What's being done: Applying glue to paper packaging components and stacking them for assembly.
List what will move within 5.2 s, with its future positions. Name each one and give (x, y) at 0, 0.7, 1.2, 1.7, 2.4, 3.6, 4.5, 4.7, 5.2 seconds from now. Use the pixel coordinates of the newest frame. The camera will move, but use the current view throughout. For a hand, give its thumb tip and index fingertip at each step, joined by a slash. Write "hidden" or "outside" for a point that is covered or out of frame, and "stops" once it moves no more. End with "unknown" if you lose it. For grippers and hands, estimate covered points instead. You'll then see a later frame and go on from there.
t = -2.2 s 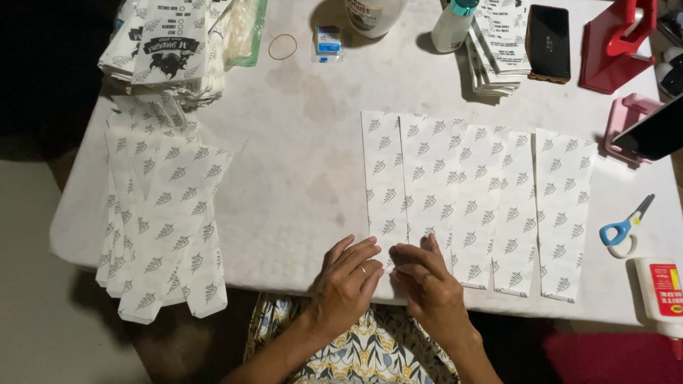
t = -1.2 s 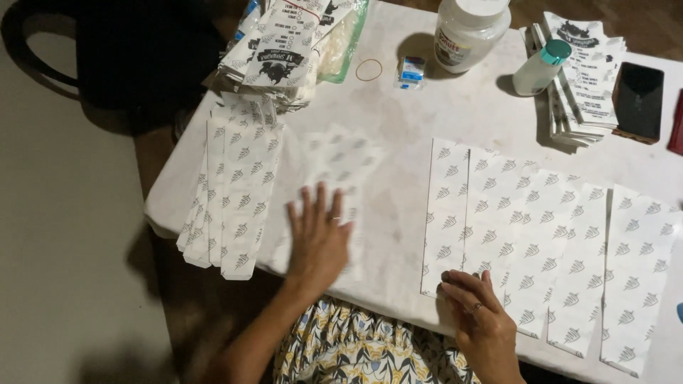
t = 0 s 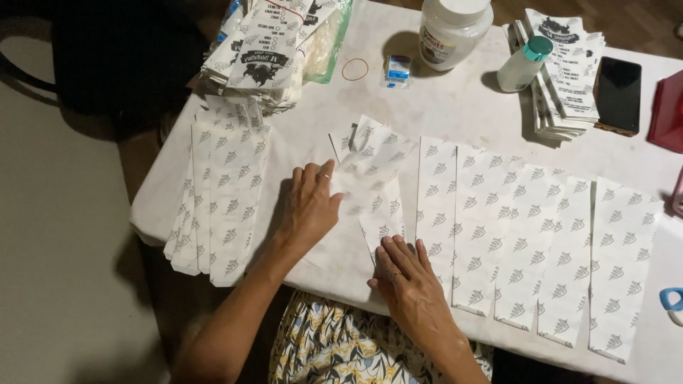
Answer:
white patterned paper bag: (376, 208) (379, 206) (374, 196) (397, 193) (400, 197) (400, 198) (396, 202) stops
white patterned paper bag: (352, 183) (359, 181) (256, 40) (326, 180) (326, 180) (326, 180) (326, 180) (328, 178) (362, 192)
left hand: (338, 196)/(328, 163) (356, 216)/(349, 201) (219, 104)/(219, 101) (370, 231)/(370, 205) (395, 265)/(394, 232) (378, 281)/(383, 270) (330, 252)/(355, 241) (300, 242)/(321, 214) (351, 263)/(351, 245)
right hand: (372, 280)/(378, 247) (371, 275)/(377, 245) (373, 277)/(377, 244) (367, 281)/(384, 236) (426, 285)/(428, 253) (395, 286)/(392, 273) (393, 284)/(391, 262) (394, 285)/(388, 260) (388, 286)/(383, 258)

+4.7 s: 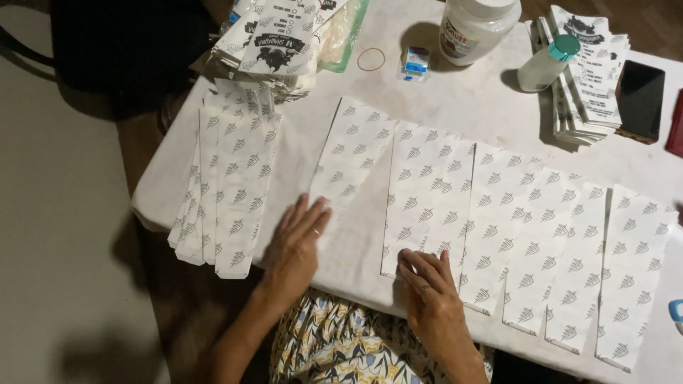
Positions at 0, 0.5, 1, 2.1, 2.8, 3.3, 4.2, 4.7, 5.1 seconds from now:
white patterned paper bag: (339, 174) (375, 190) stops
white patterned paper bag: (244, 197) (244, 197) (244, 197) (331, 180) (336, 180) stops
left hand: (308, 237)/(331, 211) (360, 262)/(361, 244) (350, 266)/(353, 258) (335, 217)/(341, 187) (318, 260)/(325, 235) (315, 264)/(319, 244) (313, 249)/(312, 246) (313, 248)/(303, 243) (310, 248)/(308, 240)
right hand: (403, 286)/(398, 261) (397, 287)/(394, 259) (363, 276)/(359, 260) (368, 270)/(358, 249) (327, 269)/(321, 250) (329, 268)/(321, 248) (340, 270)/(325, 250) (326, 255)/(331, 255) (328, 253)/(328, 252)

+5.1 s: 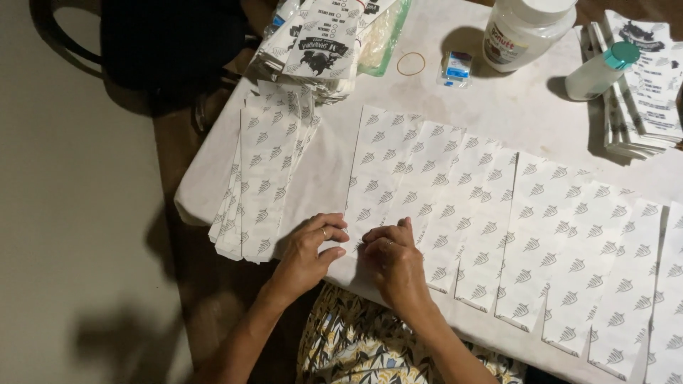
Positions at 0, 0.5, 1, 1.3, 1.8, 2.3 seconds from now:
white patterned paper bag: (266, 181) (279, 174) (341, 171) (339, 175) stops
left hand: (345, 252)/(344, 244) (311, 229)/(292, 196) (361, 215)/(352, 181) (312, 218)/(317, 206) (311, 260)/(324, 230) (309, 248)/(314, 240)
right hand: (362, 258)/(362, 257) (362, 256)/(360, 252) (363, 257)/(358, 249) (366, 271)/(357, 244) (322, 263)/(318, 241) (323, 258)/(318, 241)

